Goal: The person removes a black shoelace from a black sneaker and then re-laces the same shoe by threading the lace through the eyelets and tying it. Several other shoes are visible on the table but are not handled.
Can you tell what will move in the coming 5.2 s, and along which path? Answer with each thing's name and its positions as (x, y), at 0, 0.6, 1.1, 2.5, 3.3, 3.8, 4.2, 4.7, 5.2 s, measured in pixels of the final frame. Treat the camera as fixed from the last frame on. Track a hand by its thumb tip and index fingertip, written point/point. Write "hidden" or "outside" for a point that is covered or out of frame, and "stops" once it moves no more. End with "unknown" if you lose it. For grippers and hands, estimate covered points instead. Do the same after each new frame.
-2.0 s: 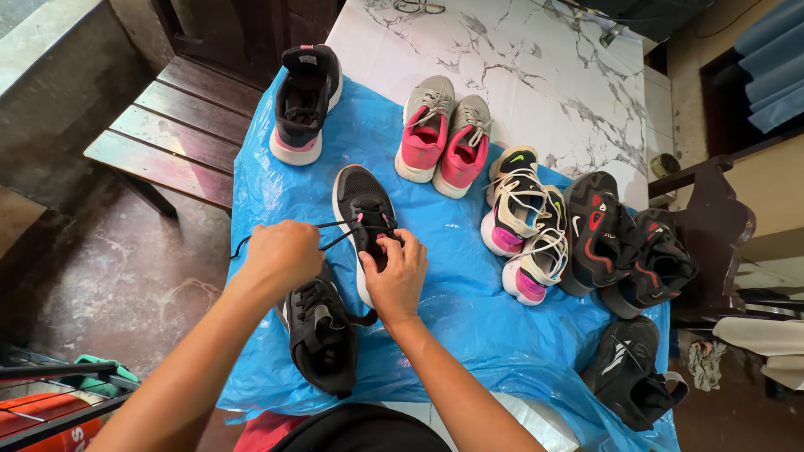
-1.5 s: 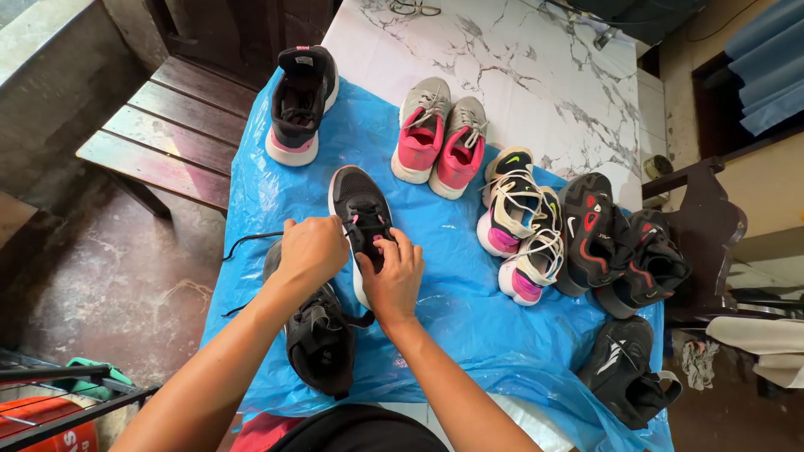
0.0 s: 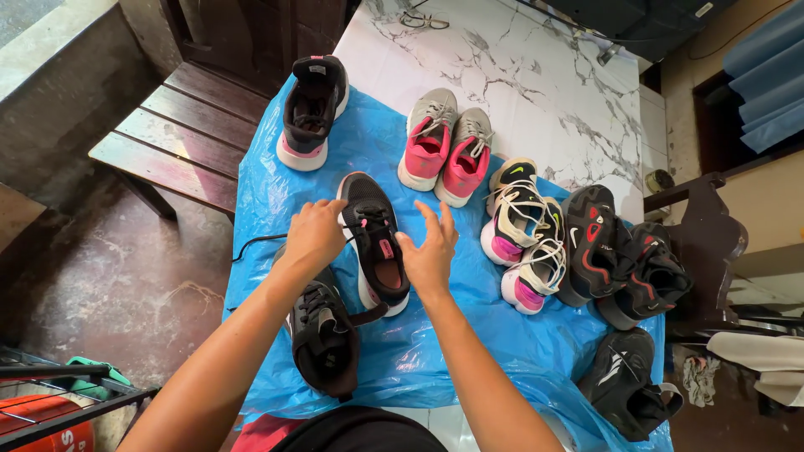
black shoelace: (354, 227) (357, 230) (356, 234) (459, 147) (383, 226) (381, 226) (384, 229) (386, 229) (391, 231)
left hand: (345, 224)/(345, 208) (364, 207)/(352, 221) (398, 180)/(373, 196) (465, 154)/(462, 145) (381, 227)/(382, 224) (382, 242)/(382, 240) (387, 240)/(382, 244) stops
right hand: (400, 235)/(411, 212) (385, 232)/(388, 222) (373, 208)/(372, 190) (477, 136)/(481, 126) (394, 243)/(404, 230) (398, 236)/(399, 237) (406, 235)/(400, 236) stops

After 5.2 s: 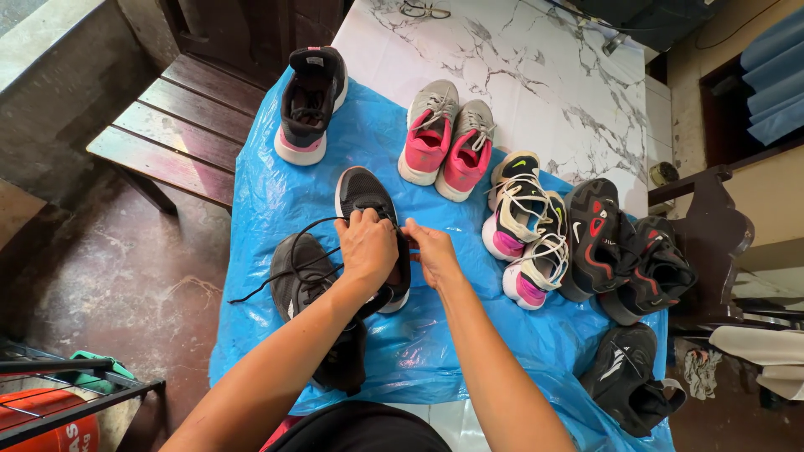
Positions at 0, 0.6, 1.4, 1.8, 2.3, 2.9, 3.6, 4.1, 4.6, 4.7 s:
black shoelace: (393, 226) (397, 224) (431, 195) (450, 188) (424, 213) (401, 225) (396, 226) (395, 226) (382, 215) (380, 219)
left hand: (392, 231)/(388, 235) (385, 240)/(385, 226) (426, 209)/(415, 206) (446, 197)/(435, 195) (398, 239)/(387, 229) (367, 262)/(363, 265) (387, 246)/(368, 245) (363, 217)/(353, 217) (362, 217)/(363, 209) (362, 218)/(363, 210)
right hand: (407, 224)/(400, 231) (437, 210)/(436, 211) (451, 194)/(453, 188) (403, 227)/(402, 221) (412, 223)/(406, 226) (448, 208)/(439, 211) (424, 219)/(416, 222) (440, 220)/(452, 212) (400, 218)/(398, 214) (397, 218)/(393, 213)

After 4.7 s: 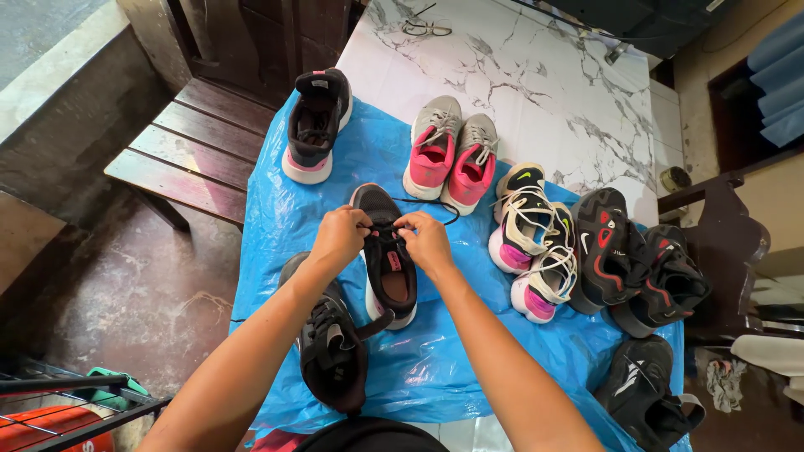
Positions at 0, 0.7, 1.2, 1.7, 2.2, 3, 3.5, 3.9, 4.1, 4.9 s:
black shoelace: (384, 230) (385, 228) (383, 228) (383, 228) (387, 230) (397, 239) (399, 238) (405, 242) (403, 240) (383, 233)
left hand: (366, 230)/(368, 222) (368, 226)/(367, 222) (367, 227)/(366, 223) (367, 226)/(366, 223) (374, 236)/(374, 231) (371, 244)/(363, 243) (367, 225)/(360, 244) (358, 175)/(358, 200) (333, 158)/(344, 165) (370, 257)/(362, 259)
right hand: (401, 229)/(397, 224) (401, 222)/(400, 221) (397, 226)/(396, 222) (400, 227)/(400, 222) (401, 236)/(398, 231) (438, 226)/(449, 221) (474, 201)/(463, 200) (571, 143)/(545, 141) (562, 147)/(533, 147) (400, 246)/(399, 244)

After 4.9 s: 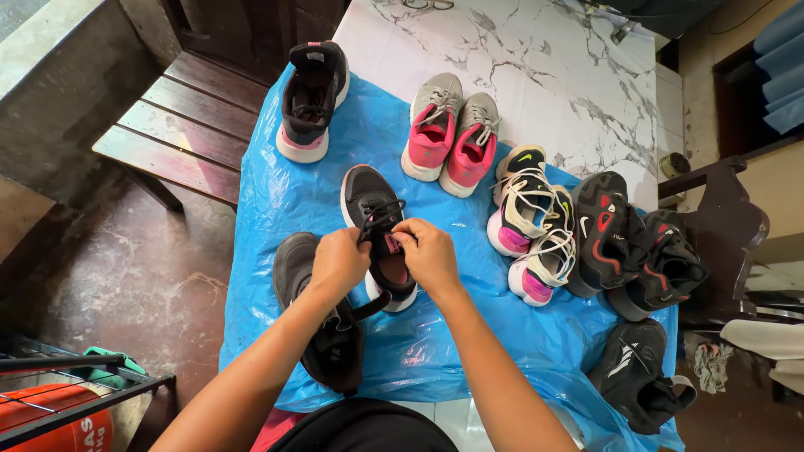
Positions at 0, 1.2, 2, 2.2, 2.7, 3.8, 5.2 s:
black shoelace: (381, 218) (364, 226) (337, 220) (341, 214) (384, 214) (359, 235) (369, 206)
left hand: (367, 243)/(359, 245) (358, 246)/(353, 245) (315, 213)/(295, 221) (320, 175)/(306, 184) (370, 223)/(354, 220) (324, 243)/(314, 245) outside/(396, 18)
right hand: (398, 231)/(398, 230) (369, 249)/(378, 243) (395, 235)/(403, 240) (420, 229)/(419, 232) (406, 250)/(430, 229) (411, 263)/(414, 231) (403, 239)/(407, 228)

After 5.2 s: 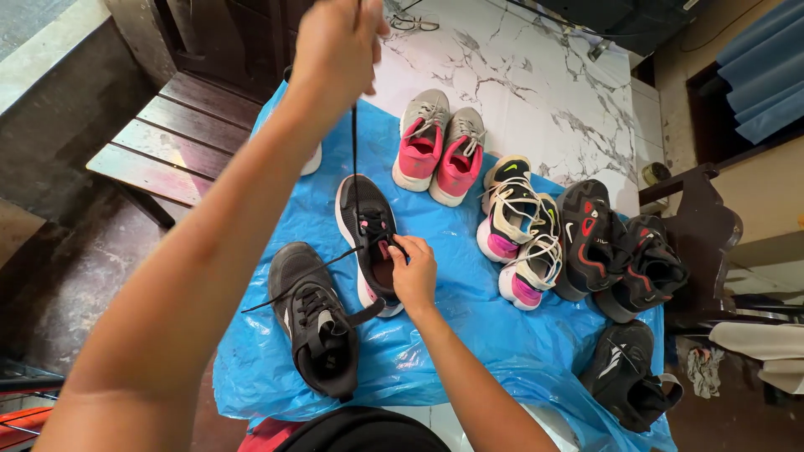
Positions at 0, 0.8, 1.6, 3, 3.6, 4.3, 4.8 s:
black shoelace: (358, 213) (390, 222) (385, 222) (387, 237) stops
left hand: (376, 5)/(380, 40) (393, 222)/(400, 175) (383, 224)/(378, 221) (386, 247)/(382, 240) (381, 248)/(379, 240) (362, 277)/(364, 277) (358, 242)/(364, 236)
right hand: (392, 247)/(396, 236) (401, 213)/(397, 207) (409, 223)/(407, 224) (401, 243)/(395, 248) (400, 242)/(395, 242) (482, 206)/(477, 206) (452, 226)/(456, 211)

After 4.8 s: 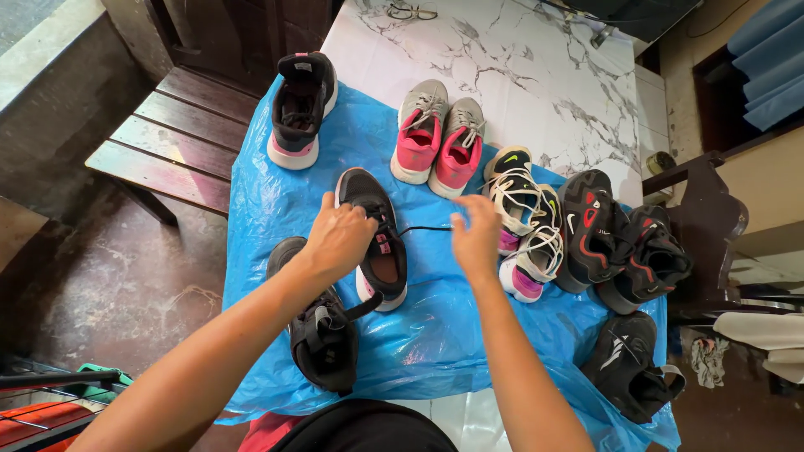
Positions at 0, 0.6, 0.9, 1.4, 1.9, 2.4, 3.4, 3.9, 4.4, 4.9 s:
black sneaker with white sole and pink accents: (373, 237) (373, 235) (371, 235) (371, 236) (371, 239) (373, 239) (395, 166) (375, 226) stops
black shoelace: (394, 231) (378, 226) (385, 230) (376, 226) (374, 228) (373, 225) (400, 171) (379, 214) (388, 222) (390, 218)
left hand: (359, 235)/(366, 229) (369, 250)/(353, 248) (367, 252)/(348, 260) (367, 246)/(352, 238) (352, 250)/(343, 245) (380, 255)/(349, 247) (381, 223)/(360, 173) (371, 243)/(354, 224) (365, 228)/(349, 238) (360, 178)/(366, 193)
right hand: (454, 219)/(458, 204) (410, 238)/(412, 238) (448, 228)/(452, 228) (409, 237)/(407, 229) (406, 237)/(408, 237) (405, 233)/(408, 237) (436, 212)/(435, 215) (394, 241)/(402, 221) (424, 238)/(427, 240) (447, 210)/(438, 212)

